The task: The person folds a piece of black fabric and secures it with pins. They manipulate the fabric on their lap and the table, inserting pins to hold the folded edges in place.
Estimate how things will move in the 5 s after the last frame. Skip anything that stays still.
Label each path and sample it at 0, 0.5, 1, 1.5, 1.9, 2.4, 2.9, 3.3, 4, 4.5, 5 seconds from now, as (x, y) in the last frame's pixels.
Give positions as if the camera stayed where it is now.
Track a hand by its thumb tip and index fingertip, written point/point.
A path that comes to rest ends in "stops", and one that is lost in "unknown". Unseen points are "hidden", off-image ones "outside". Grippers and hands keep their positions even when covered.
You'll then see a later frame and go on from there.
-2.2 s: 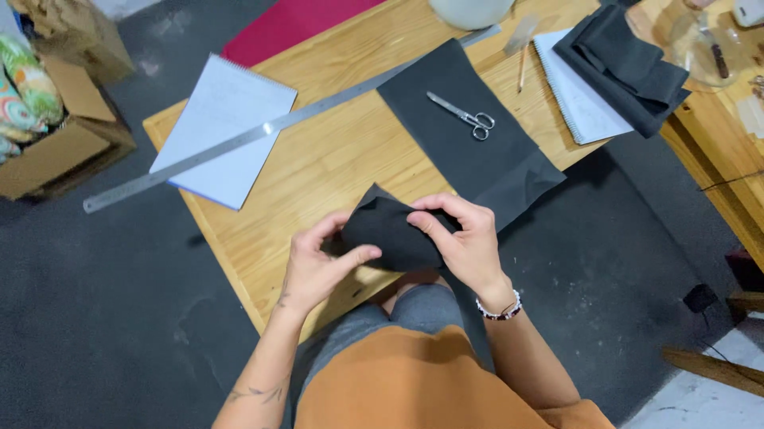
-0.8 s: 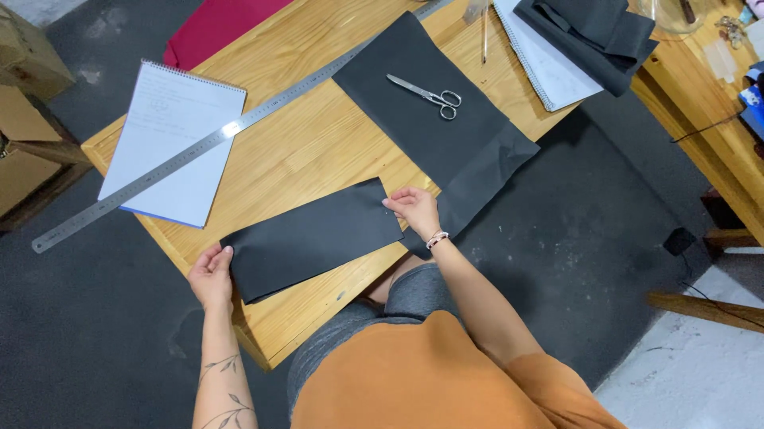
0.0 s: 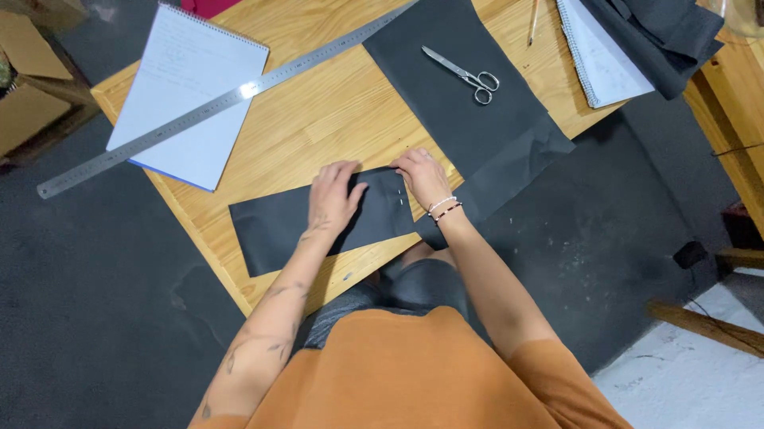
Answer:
folded black fabric strip: (316, 222) (323, 220) (323, 218) (323, 219) (323, 219) (323, 218) (324, 218) (321, 221) (322, 219) (325, 212) (330, 211)
small translucent pin box: hidden hidden hidden hidden hidden hidden hidden hidden hidden outside (416, 19)
left hand: (364, 185)/(357, 165) (372, 184)/(383, 177) (381, 188)/(384, 171) (395, 198)/(394, 170) (398, 198)/(394, 171) (392, 204)/(396, 171) (392, 204)/(395, 169) (392, 202)/(395, 167) (391, 202)/(394, 168) (392, 191)/(391, 154) (384, 164)/(360, 132)
right hand: (396, 170)/(392, 167) (404, 173)/(398, 173) (411, 180)/(397, 170) (413, 188)/(399, 172) (419, 175)/(413, 164) (405, 202)/(407, 194) (407, 172)/(405, 165) (402, 174)/(400, 168) (401, 173)/(400, 165) outside (418, 40)/(427, 19)

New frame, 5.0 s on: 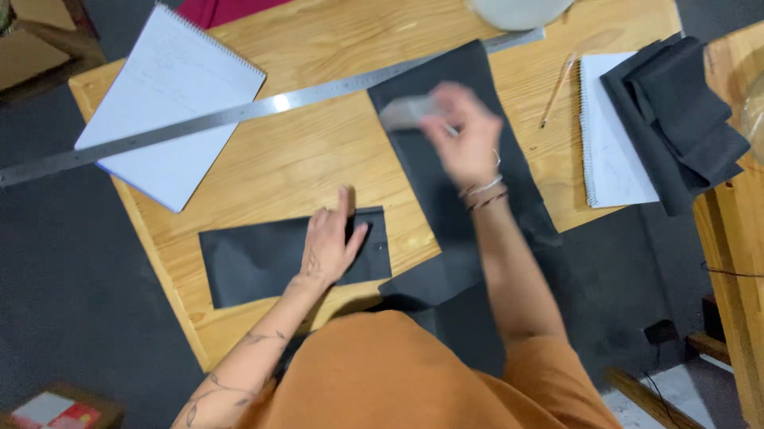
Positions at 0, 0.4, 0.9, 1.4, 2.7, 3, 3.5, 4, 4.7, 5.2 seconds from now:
small translucent pin box: (412, 113) (342, 183) (341, 179) (333, 179) (287, 154) stops
left hand: (360, 226)/(342, 189) (342, 196)/(345, 165) (330, 181)/(341, 168) (345, 189)/(345, 161) (341, 201)/(340, 197) (363, 211)/(364, 209) (363, 224)/(366, 219) (358, 235)/(362, 220) (332, 251)/(334, 226) (376, 246)/(373, 223)
right hand: (417, 120)/(431, 101) (353, 185)/(350, 166) (349, 176)/(347, 166) (344, 167)/(340, 161) (390, 187)/(388, 183) (389, 194)/(388, 184) (378, 214)/(376, 214) (376, 212)/(376, 210) (374, 212)/(376, 210) (378, 205)/(378, 201)

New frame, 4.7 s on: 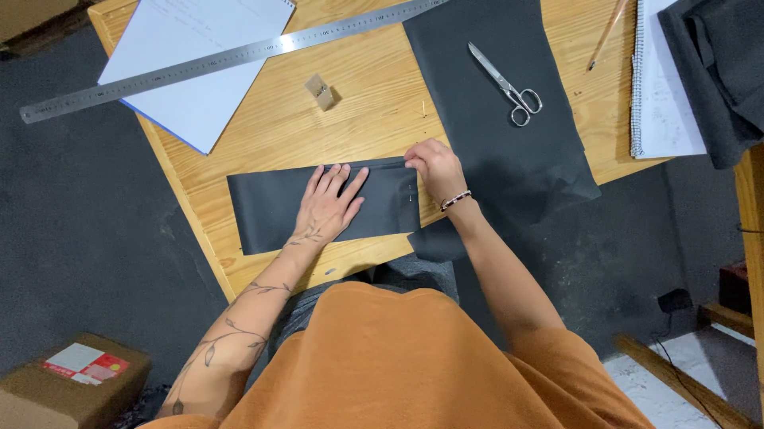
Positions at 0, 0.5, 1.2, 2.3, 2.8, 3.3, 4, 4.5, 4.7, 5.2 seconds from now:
folded black fabric strip: (322, 205) (324, 205) (317, 223) (375, 212) (394, 211) (396, 203) stops
left hand: (362, 197)/(366, 171) (407, 194)/(405, 170) (384, 183)/(382, 169) (343, 160)/(351, 148) (338, 183)/(338, 169) (335, 166)/(328, 155) (325, 152)/(324, 149) (335, 159)/(337, 152) stops
right hand: (404, 160)/(406, 158) (408, 153)/(409, 148) (422, 134)/(427, 130) (375, 145)/(373, 144) (350, 170)/(346, 165) (347, 174)/(347, 171) stops

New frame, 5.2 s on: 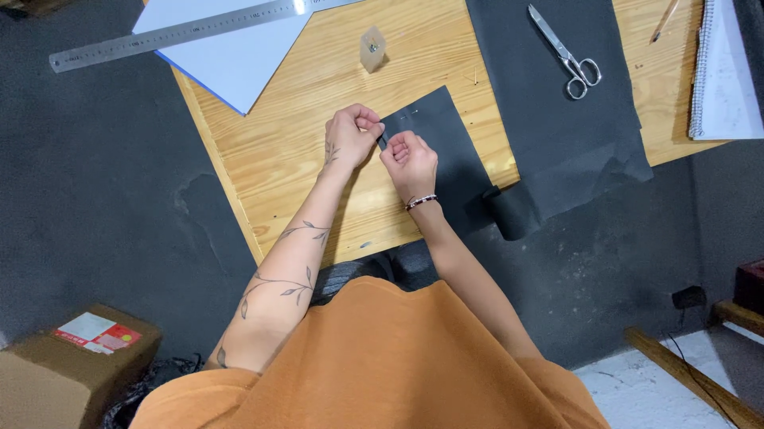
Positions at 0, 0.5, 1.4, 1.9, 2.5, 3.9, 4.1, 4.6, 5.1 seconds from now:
folded black fabric strip: (443, 179) (444, 180) (443, 184) (440, 181) (436, 185) (326, 211) (337, 211) (373, 199) (382, 198)
metal sewing pin: (384, 141) (386, 140) (394, 134) (396, 128) hidden (423, 200) (419, 208) (423, 204) hidden
left hand: (378, 129)/(378, 122) (381, 132)/(383, 121) (385, 124)/(384, 120) (377, 124)/(376, 115) (396, 137)/(392, 131) (362, 219)/(377, 200) (411, 239)/(408, 201) (433, 218)/(436, 199) (437, 205)/(443, 199)
right hand: (389, 148)/(391, 148) (388, 144)/(390, 143) (396, 136)/(401, 131) (404, 144)/(421, 143) (398, 161)/(399, 153) (431, 204)/(435, 184) (428, 207)/(429, 193) (441, 208)/(445, 191) (446, 210)/(459, 182)

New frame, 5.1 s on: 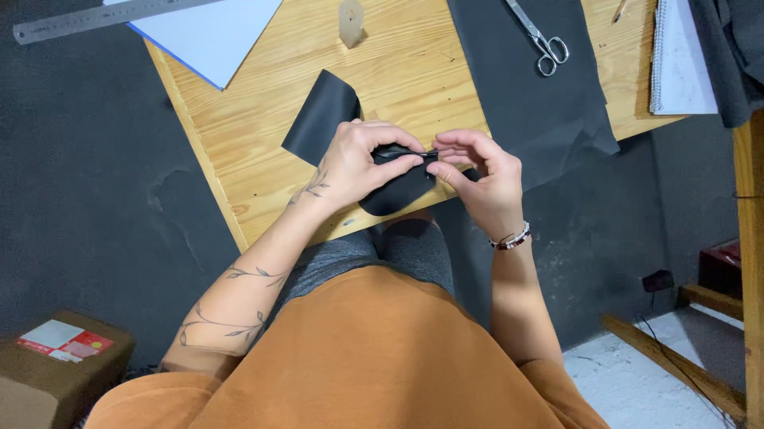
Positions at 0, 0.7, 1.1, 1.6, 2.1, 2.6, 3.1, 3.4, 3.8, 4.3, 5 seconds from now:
folded black fabric strip: (364, 155) (389, 164) (391, 163) (395, 168) (395, 173) (387, 190) (399, 207) (400, 226) (389, 177) (377, 178) (394, 187)
left hand: (419, 160)/(424, 152) (394, 140)/(394, 128) (405, 143)/(405, 131) (418, 151)/(422, 138) (414, 155)/(396, 116) (428, 176)/(408, 144) (432, 185)/(432, 168) (441, 186)/(432, 172) (438, 182)/(440, 162) (445, 173)/(443, 168) (443, 183)/(444, 171)
right hand: (427, 165)/(439, 136) (423, 168)/(437, 145) (428, 167)/(445, 148) (424, 171)/(438, 143) (423, 186)/(438, 160) (441, 173)/(462, 159) (459, 170)/(477, 167) (460, 168)/(477, 168) (456, 170)/(462, 158) (464, 175)/(465, 170) (464, 175)/(463, 171)

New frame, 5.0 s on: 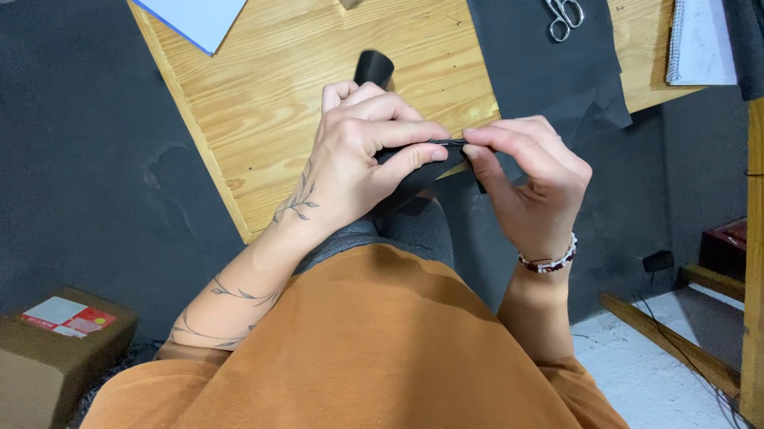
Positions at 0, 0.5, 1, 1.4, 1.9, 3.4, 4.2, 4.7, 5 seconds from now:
folded black fabric strip: (394, 155) (377, 131) (394, 144) (391, 145) (412, 133) (377, 151) (370, 132) (366, 147) (377, 97)
left hand: (447, 149)/(449, 137) (448, 133)/(444, 140) (446, 142)/(444, 137) (431, 129)/(425, 136) (398, 76)/(396, 77) (430, 149)/(428, 141) (412, 144)/(414, 114) (391, 112)/(382, 85) (377, 60)/(360, 42)
right hand: (470, 140)/(469, 135) (460, 151)/(466, 128) (449, 129)/(451, 135) (429, 129)/(432, 132) (437, 133)/(453, 115) (438, 131)/(459, 112) (424, 130)/(482, 117) (379, 92)/(416, 68) (394, 89)/(422, 85)

